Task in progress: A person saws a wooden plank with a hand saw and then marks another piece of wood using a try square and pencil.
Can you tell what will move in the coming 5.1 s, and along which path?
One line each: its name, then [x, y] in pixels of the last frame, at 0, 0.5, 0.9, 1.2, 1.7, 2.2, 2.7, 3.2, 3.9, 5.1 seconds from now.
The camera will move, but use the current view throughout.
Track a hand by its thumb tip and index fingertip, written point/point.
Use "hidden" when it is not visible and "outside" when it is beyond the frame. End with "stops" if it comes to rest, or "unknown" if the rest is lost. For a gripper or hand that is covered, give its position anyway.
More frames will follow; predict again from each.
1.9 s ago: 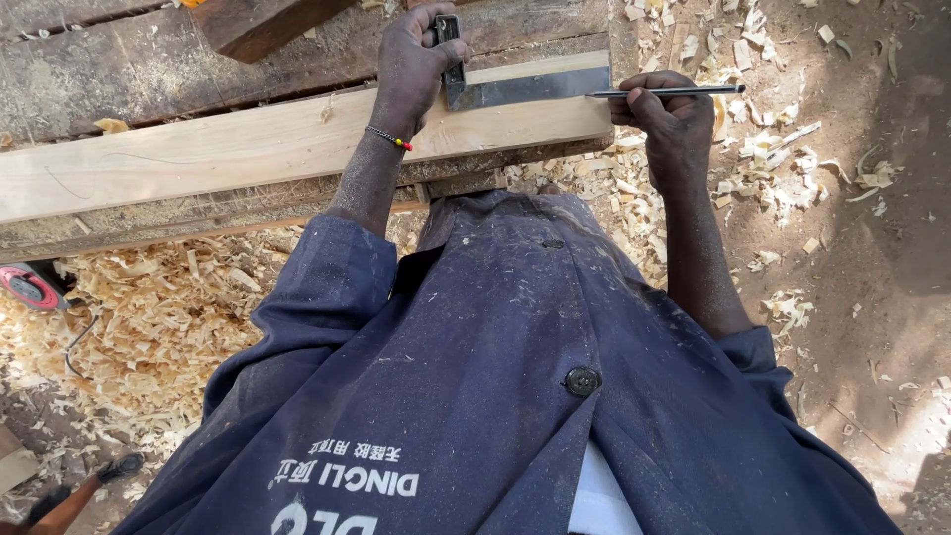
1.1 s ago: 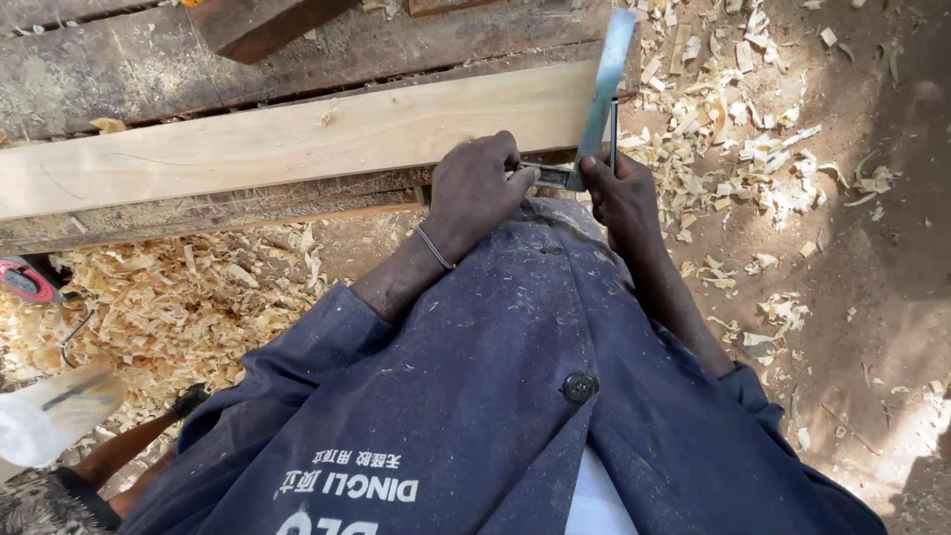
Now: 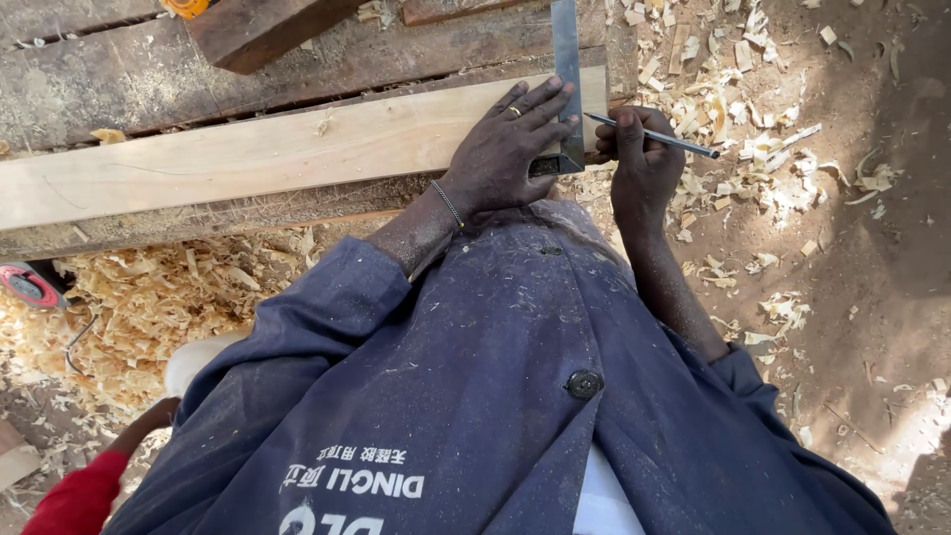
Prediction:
long pale grooved wooden plank: [290, 150] [290, 150] [290, 150] [290, 150] [290, 150] [290, 150] [274, 152] [259, 113] [272, 127] [257, 122]
metal try square: [569, 97] [571, 96] [568, 105] [565, 102] [566, 102] [564, 100] [699, 126] [586, 44] [581, 46] [573, 37]
striped pencil: [652, 135] [652, 131] [650, 66] [654, 132] [651, 77] [622, 152] [722, 191] [623, 105] [612, 122] [644, 142]
left hand: [554, 178]/[578, 120] [556, 177]/[580, 120] [555, 178]/[575, 122] [554, 179]/[575, 122] [553, 181]/[564, 130] [558, 181]/[572, 125] [537, 181]/[560, 86] [542, 90]/[553, 33] [545, 141]/[584, 87] [537, 132]/[571, 86]
right hand: [628, 111]/[612, 114] [625, 109]/[611, 111] [616, 60]/[607, 84] [618, 104]/[604, 122] [605, 60]/[603, 71] [583, 163]/[577, 181] [681, 182]/[668, 188] [587, 113]/[572, 128] [580, 121]/[567, 143] [614, 104]/[618, 108]

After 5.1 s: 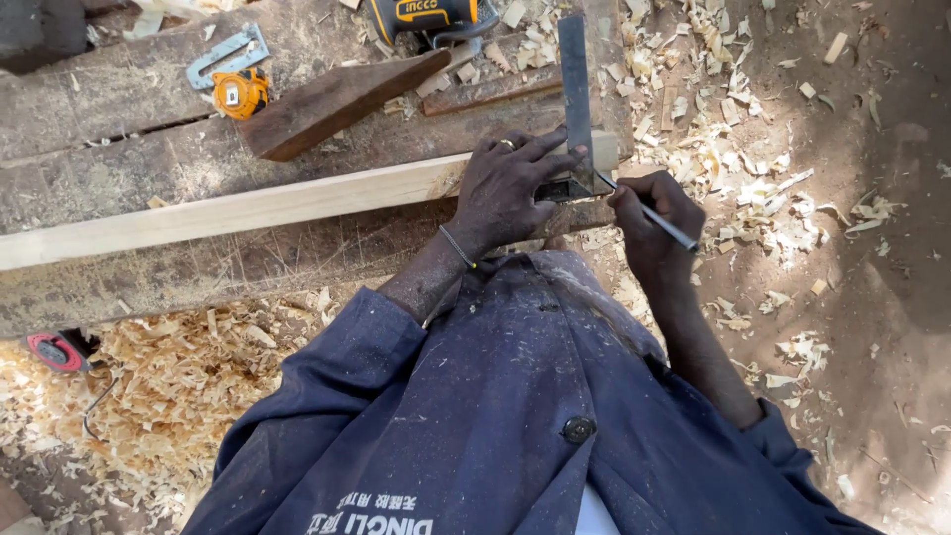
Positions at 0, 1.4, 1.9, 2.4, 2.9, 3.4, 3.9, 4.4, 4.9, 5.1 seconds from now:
long pale grooved wooden plank: [297, 202] [287, 246] [291, 245] [303, 241] [299, 239] [288, 239] [282, 242] [281, 237] [294, 258] [289, 265]
metal try square: [578, 126] [672, 165] [578, 129] [574, 130] [574, 127] [570, 123] [571, 127] [670, 138] [642, 165] [606, 153]
striped pencil: [648, 213] [654, 239] [618, 180] [654, 220] [701, 194] [640, 202] [673, 203] [703, 204] [677, 224] [642, 209]
left hand: [550, 205]/[579, 166] [564, 192]/[557, 154] [576, 210]/[585, 146] [570, 202]/[582, 164] [568, 200]/[582, 162] [563, 196]/[575, 163] [563, 201]/[572, 168] [531, 188]/[542, 134] [571, 193]/[551, 145] [586, 184]/[548, 132]
right hand: [619, 182]/[623, 183] [652, 212]/[632, 194] [588, 173]/[581, 200] [657, 187]/[616, 194] [744, 178]/[666, 178] [623, 185]/[626, 200] [628, 188]/[619, 198] [667, 185]/[655, 196] [648, 215]/[641, 233] [615, 199]/[609, 221]

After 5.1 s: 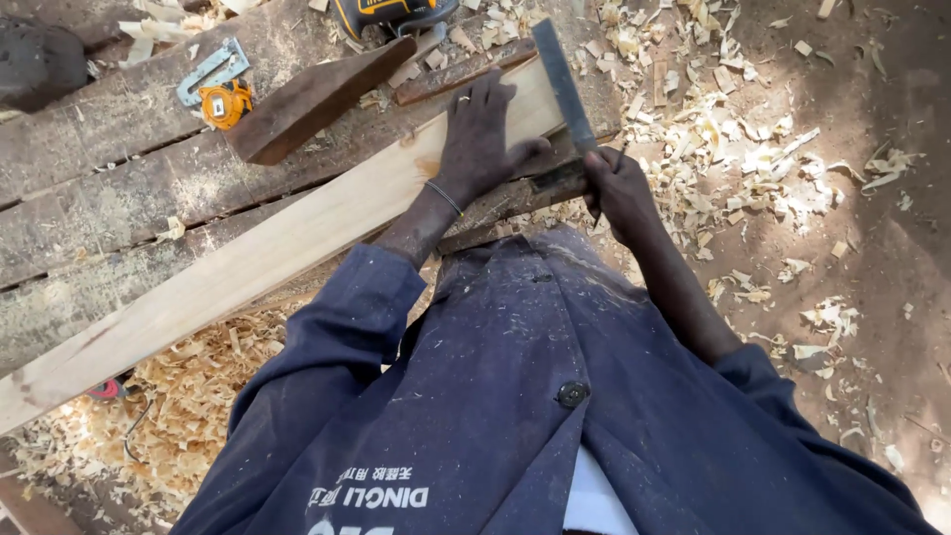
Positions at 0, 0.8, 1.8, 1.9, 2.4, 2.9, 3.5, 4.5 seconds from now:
long pale grooved wooden plank: [275, 253] [283, 246] [292, 244] [300, 244] [309, 229] [300, 218] [298, 218] [294, 250]
metal try square: [572, 111] [539, 99] [544, 106] [553, 127] [554, 129] [556, 133] stops
striped pencil: [615, 163] [579, 148] [590, 153] [599, 198] [621, 92] [611, 89] [610, 121] hidden
left hand: [556, 144]/[513, 97] [546, 166]/[546, 116] [545, 176]/[553, 130] [551, 195]/[561, 148] [547, 209]/[566, 157] [546, 208]/[566, 157] [543, 210]/[570, 158] [551, 216]/[568, 160]
right hand: [588, 157]/[585, 180] [555, 127]/[551, 149] [570, 134]/[565, 167] [599, 144]/[588, 175] [605, 66]/[602, 72] [603, 56]/[585, 69] [595, 101]/[593, 110] [576, 82]/[576, 93]

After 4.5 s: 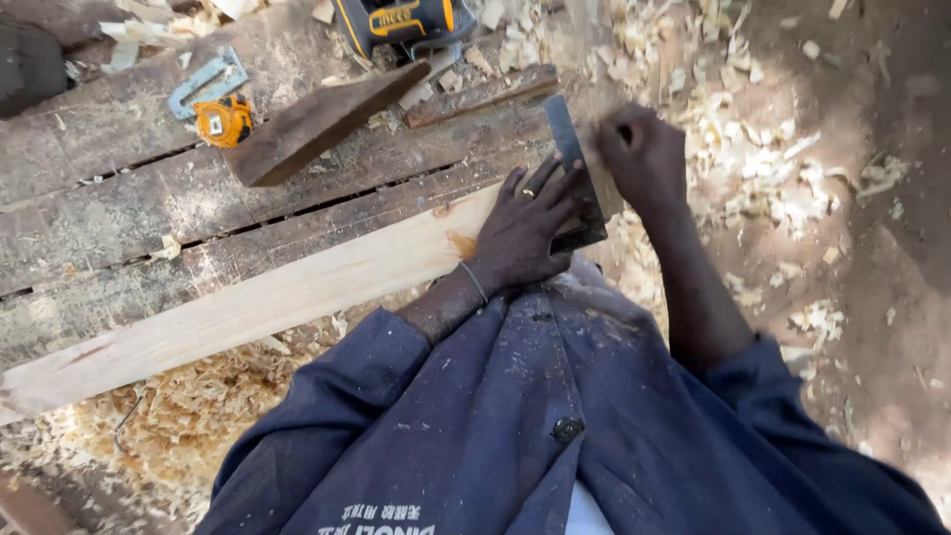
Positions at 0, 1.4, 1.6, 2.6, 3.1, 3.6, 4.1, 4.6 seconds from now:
long pale grooved wooden plank: [305, 288] [255, 317] [230, 316] [160, 366] [102, 464] [120, 452] [128, 448] [123, 458]
metal try square: [576, 175] [164, 203] stops
striped pencil: hidden [616, 161] [610, 174] [342, 316] [220, 500] outside [228, 509] [273, 499]
left hand: [568, 254]/[588, 199] [244, 300]/[232, 353] [232, 300]/[234, 340] [195, 395]/[207, 324] outside/[31, 441] outside/[22, 450] outside/[34, 443] outside/[1, 480]
right hand: [602, 124]/[601, 133] [598, 145]/[588, 145] [587, 158]/[585, 153] [317, 343]/[297, 320] outside/[190, 507] outside outside [263, 533]/[252, 523]

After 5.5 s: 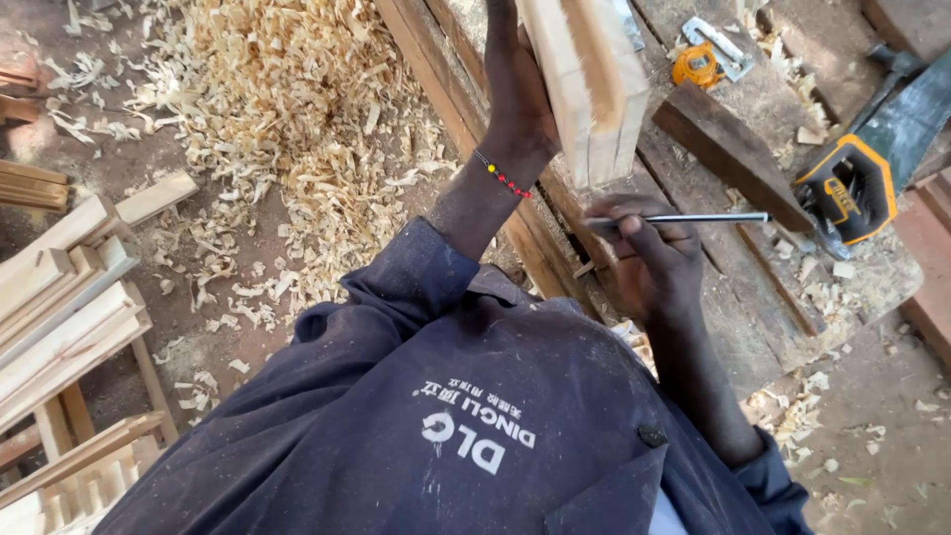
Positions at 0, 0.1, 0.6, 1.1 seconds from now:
long pale grooved wooden plank: [582, 62] [563, 64] [520, 103] [492, 111]
striped pencil: [676, 218] [681, 211] [664, 225] [640, 176]
left hand: [506, 7]/outside [505, 18]/[579, 8] [496, 98]/[527, 102] [464, 109]/[512, 106]
right hand: [626, 224]/[615, 218] [644, 228]/[627, 225] [622, 229]/[605, 220] [586, 188]/[580, 180]

